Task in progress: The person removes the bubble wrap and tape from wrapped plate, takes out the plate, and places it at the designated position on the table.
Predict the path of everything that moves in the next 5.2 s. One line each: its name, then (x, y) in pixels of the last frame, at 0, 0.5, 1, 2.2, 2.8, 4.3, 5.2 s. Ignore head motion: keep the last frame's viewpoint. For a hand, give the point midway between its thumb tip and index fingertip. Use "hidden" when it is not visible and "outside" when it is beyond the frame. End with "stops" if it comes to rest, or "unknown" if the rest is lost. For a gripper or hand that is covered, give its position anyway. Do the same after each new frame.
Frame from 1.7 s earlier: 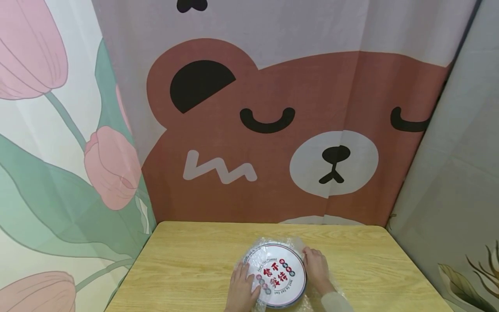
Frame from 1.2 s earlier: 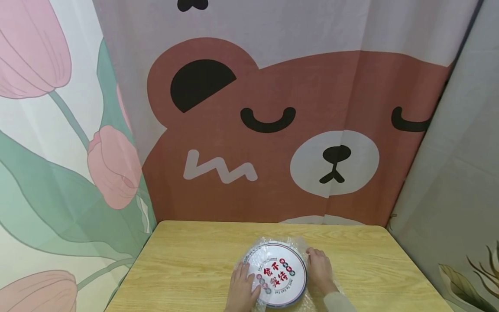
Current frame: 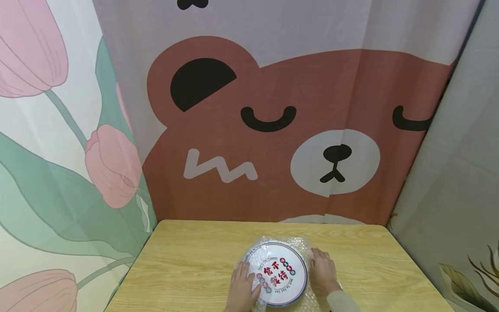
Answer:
right hand: (315, 255) (316, 257) (318, 260) (320, 263) (318, 266) (320, 262) (317, 257)

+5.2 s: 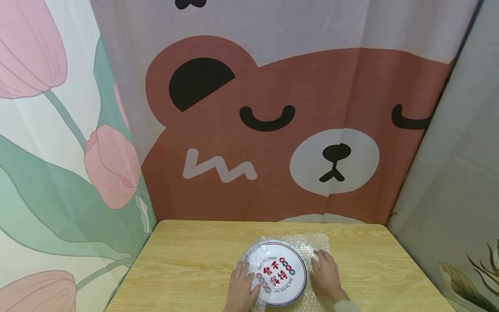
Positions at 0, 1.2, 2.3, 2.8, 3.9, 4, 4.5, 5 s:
right hand: (316, 256) (307, 257) (297, 265) (294, 268) (294, 273) stops

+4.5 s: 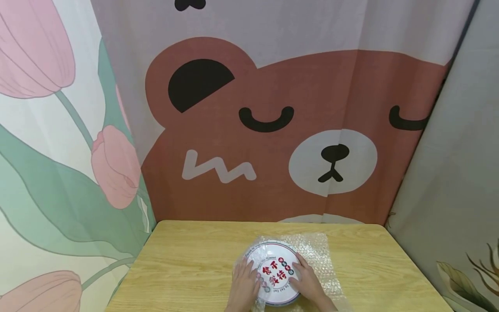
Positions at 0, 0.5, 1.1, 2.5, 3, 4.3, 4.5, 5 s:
left hand: (260, 277) (261, 273) (263, 278) (269, 280) stops

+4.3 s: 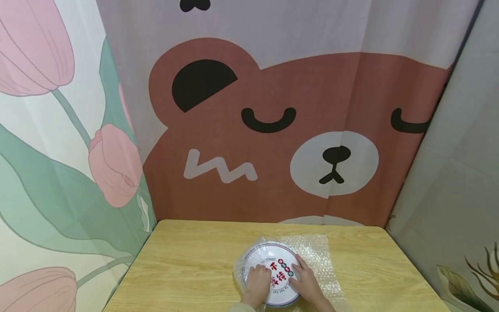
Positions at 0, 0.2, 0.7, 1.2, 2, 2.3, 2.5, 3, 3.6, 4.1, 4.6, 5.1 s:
left hand: (269, 278) (269, 278) (269, 278) (269, 279) (269, 280) (268, 280) (267, 281) (266, 281) (263, 282) (263, 283) (262, 283) (257, 283)

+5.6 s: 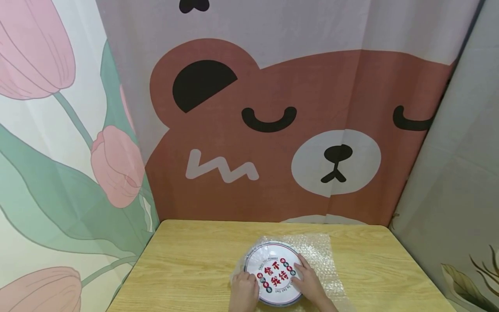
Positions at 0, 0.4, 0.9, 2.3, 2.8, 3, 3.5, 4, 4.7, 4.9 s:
left hand: (257, 283) (255, 283) (252, 285) (240, 290) (236, 294) (235, 295) (234, 297) (233, 301) (231, 307) (231, 307)

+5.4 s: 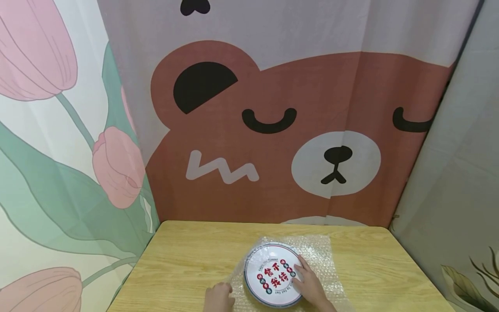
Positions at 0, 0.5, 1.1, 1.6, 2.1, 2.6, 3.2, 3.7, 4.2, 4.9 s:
left hand: (234, 298) (240, 291) (245, 283) (248, 278) (251, 274) (252, 270) (257, 269) stops

